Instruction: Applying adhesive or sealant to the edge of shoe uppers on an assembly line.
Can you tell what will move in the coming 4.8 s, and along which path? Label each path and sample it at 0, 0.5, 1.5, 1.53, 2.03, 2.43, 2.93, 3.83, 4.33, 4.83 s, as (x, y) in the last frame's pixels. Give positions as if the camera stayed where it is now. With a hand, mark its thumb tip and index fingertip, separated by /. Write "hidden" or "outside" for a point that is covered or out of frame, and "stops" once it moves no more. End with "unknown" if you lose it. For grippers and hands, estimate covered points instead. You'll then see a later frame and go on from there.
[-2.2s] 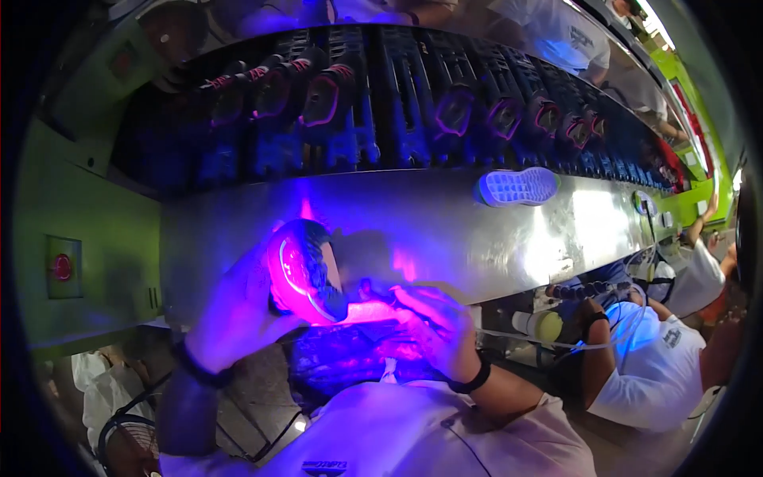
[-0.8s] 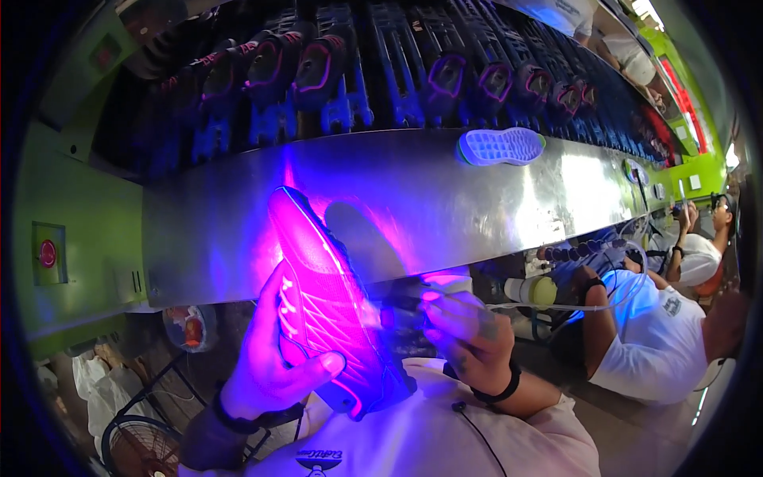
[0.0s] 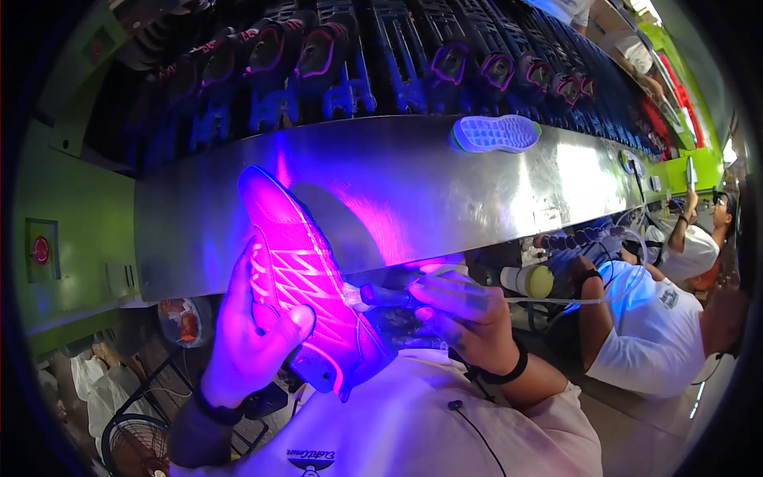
glue brush with hose: (391, 297) (407, 285) (416, 263) (416, 263) (421, 269) (412, 267) (426, 283) (412, 269) (451, 180) (463, 173)
black shoe upper with pink trim: (310, 286) (299, 274) (314, 273) (313, 273) (324, 291) (318, 293) (329, 316) (320, 318) (378, 165) (463, 55)
left hand: (300, 319)/(260, 248) (266, 273)/(245, 229) (252, 257)/(267, 233) (254, 257)/(272, 235) (258, 261)/(306, 249) (253, 269)/(307, 254) (268, 294)/(325, 285) (299, 331)/(366, 336) (322, 156)/(318, 135) (446, 70)/(423, 39)
right hand: (420, 318)/(412, 286) (441, 313)/(430, 280) (469, 288)/(453, 250) (469, 288)/(453, 250) (481, 281)/(467, 249) (477, 276)/(470, 255) (479, 291)/(474, 266) (434, 297)/(429, 273) (461, 202)/(458, 183) (468, 198)/(468, 181)

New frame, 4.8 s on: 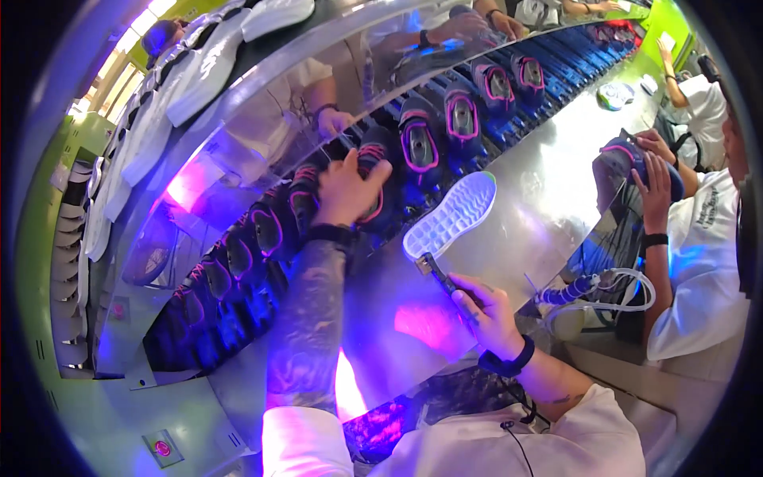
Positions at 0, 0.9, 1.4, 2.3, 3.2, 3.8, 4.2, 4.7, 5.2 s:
glue brush with hose: (442, 278) (445, 275) (419, 315) (369, 383) (379, 418) (402, 435) (394, 436) (357, 411) (331, 417)
black shoe upper with pink trim: (373, 173) (325, 234) stops
black shoe upper with pink trim: (304, 197) (268, 217) (287, 418) (364, 427) (354, 438) (359, 431) (326, 436) (303, 415) (326, 419)
left hand: (382, 174)/(349, 154) (276, 202)/(259, 208) (317, 442)/(232, 413) outside outside/(378, 470) (397, 454)/(353, 445) (350, 444)/(294, 430) (327, 437)/(255, 389) (348, 460)/(290, 406)
right hand: (456, 300)/(451, 281) (458, 290)/(451, 272) (433, 329)/(428, 311) (386, 393)/(379, 377) (398, 420)/(386, 405) (433, 443)/(411, 430) (423, 444)/(397, 435) (383, 418)/(354, 407) (355, 430)/(339, 411)

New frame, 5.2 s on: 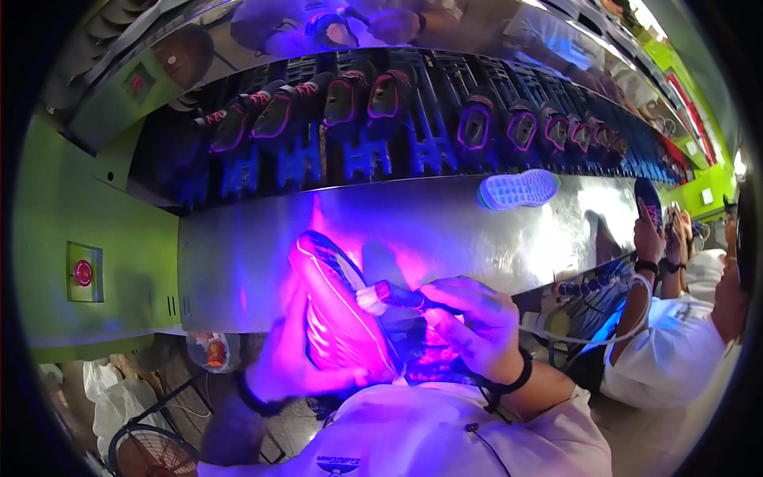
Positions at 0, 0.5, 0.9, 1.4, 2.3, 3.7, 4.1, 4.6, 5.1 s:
glue brush with hose: (403, 298) (404, 317) (409, 332) (400, 316) (408, 322) (421, 318) (459, 241) (480, 235) (484, 235)
black shoe upper with pink trim: (343, 312) (355, 344) (344, 334) (346, 342) (321, 314) (338, 355) (394, 219) (473, 108) (481, 115)
black shoe upper with pink trim: (386, 95) (386, 95) (386, 95) (386, 95) (386, 95) (386, 95) (386, 95) (386, 95) (443, 104)
left hand: (361, 375)/(314, 275) (369, 411)/(328, 316) (360, 399)/(314, 294) (356, 391)/(309, 297) (282, 295)/(283, 273) (323, 364)/(362, 369) (350, 233)/(363, 203) (480, 113)/(455, 90) (433, 124)/(425, 93)
right hand: (427, 324)/(425, 291) (434, 338)/(427, 306) (432, 355)/(427, 328) (427, 335)/(423, 307) (446, 349)/(432, 315) (448, 332)/(441, 309) (468, 261)/(465, 244) (486, 252)/(483, 237) (490, 253)/(489, 237)

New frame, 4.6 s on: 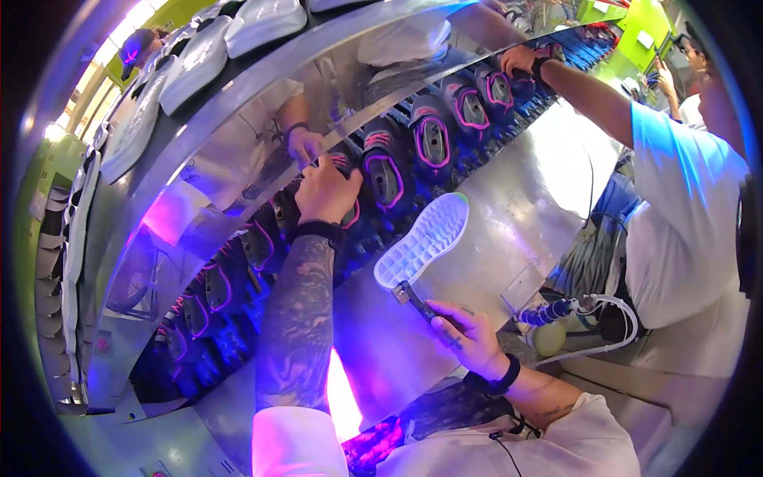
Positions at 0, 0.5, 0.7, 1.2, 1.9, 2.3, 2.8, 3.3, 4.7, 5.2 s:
glue brush with hose: (422, 308) (425, 307) (431, 304) (423, 302) (364, 398) (345, 421) (360, 422) (364, 437) (397, 476) (352, 445)
black shoe upper with pink trim: (339, 185) (356, 196) stops
black shoe upper with pink trim: (286, 212) (306, 209) (314, 232) stops
black shoe upper with pink trim: (258, 244) (252, 272) (249, 284) (245, 317) outside (354, 462) (360, 454) (360, 456) (330, 474) (296, 455)
left hand: (359, 171)/(323, 162) (325, 213)/(301, 183) (329, 187)/(306, 175) (206, 336)/(220, 313) outside outside outside outside outside (324, 474)/(243, 443)
right hand: (436, 323)/(429, 305) (440, 323)/(433, 304) (443, 321)/(438, 303) (435, 316)/(429, 297) (386, 414)/(372, 394) (361, 429)/(349, 412) (381, 430)/(369, 416) (388, 444)/(372, 433) outside/(399, 476) (375, 448)/(348, 445)

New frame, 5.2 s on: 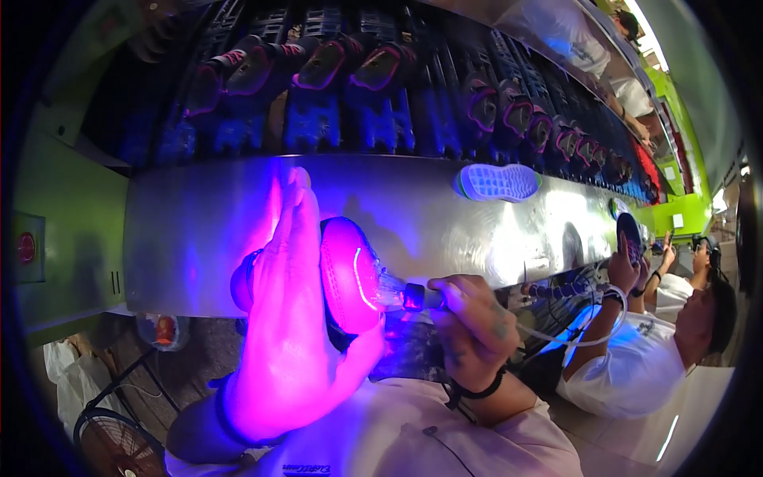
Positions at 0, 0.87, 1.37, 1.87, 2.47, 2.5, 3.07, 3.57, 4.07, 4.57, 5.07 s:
glue brush with hose: (420, 297) (392, 305) (398, 324) (401, 330) (389, 340) (389, 341) (407, 331) (415, 335) (429, 357) (411, 302) (477, 220)
black shoe upper with pink trim: (334, 277) (328, 338) (323, 329) (332, 342) (303, 319) (301, 319) (300, 315) (309, 333) (316, 360) (322, 349) (466, 102)
black shoe upper with pink trim: (381, 68) (381, 68) (381, 68) (381, 68) (381, 68) (381, 68) (381, 68) (381, 68) (381, 68) (381, 68) (434, 79)
left hand: (368, 324)/(301, 199) (339, 411)/(294, 314) (335, 411)/(291, 294) (344, 399)/(294, 292) (304, 355)/(265, 265) (302, 350)/(265, 262) (264, 301)/(263, 256) (244, 305)/(291, 282) (280, 379)/(327, 344) (295, 358)/(353, 362) (464, 113)/(450, 54)
right hand: (432, 316)/(438, 289) (428, 333)/(427, 304) (422, 351)/(419, 320) (419, 353)/(421, 329) (415, 361)/(412, 332) (416, 361)/(413, 333) (444, 360)/(440, 326) (468, 339)/(463, 322) (477, 342)/(485, 339) (435, 322)/(434, 297) (476, 242)/(475, 225)

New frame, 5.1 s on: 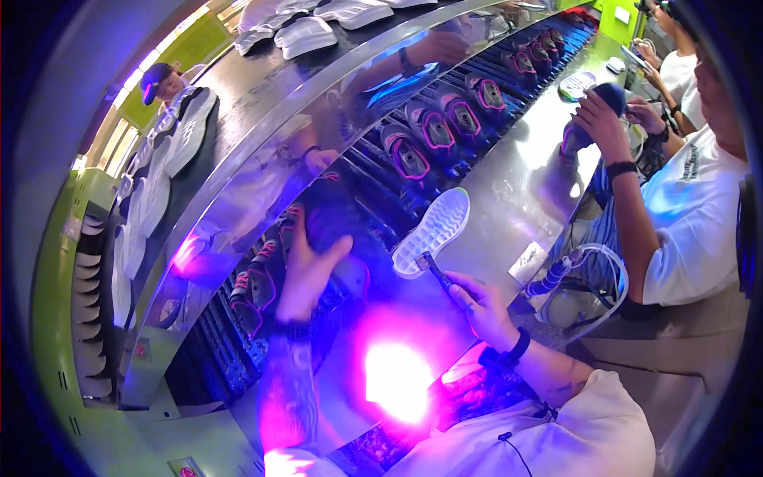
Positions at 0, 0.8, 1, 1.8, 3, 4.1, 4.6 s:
glue brush with hose: (440, 277) (433, 287) (435, 285) (385, 383) (392, 416) (409, 452) (388, 437)
black shoe upper with pink trim: (340, 233) (378, 195) stops
black shoe upper with pink trim: (306, 269) (344, 210) (343, 229) stops
black shoe upper with pink trim: (259, 335) (259, 335) (301, 213) (358, 441) (395, 436) (371, 444) (351, 432)
left hand: (346, 240)/(308, 207) (347, 223)/(327, 200) (321, 209)/(293, 199) (392, 466)/(336, 465) outside (407, 462)/(357, 464) (365, 450)/(291, 432)
right hand: (450, 294)/(444, 279) (447, 300)/(439, 283) (450, 297)/(443, 284) (403, 388)/(388, 373) (408, 422)/(392, 409) (435, 456)/(412, 445) (418, 434)/(382, 436)

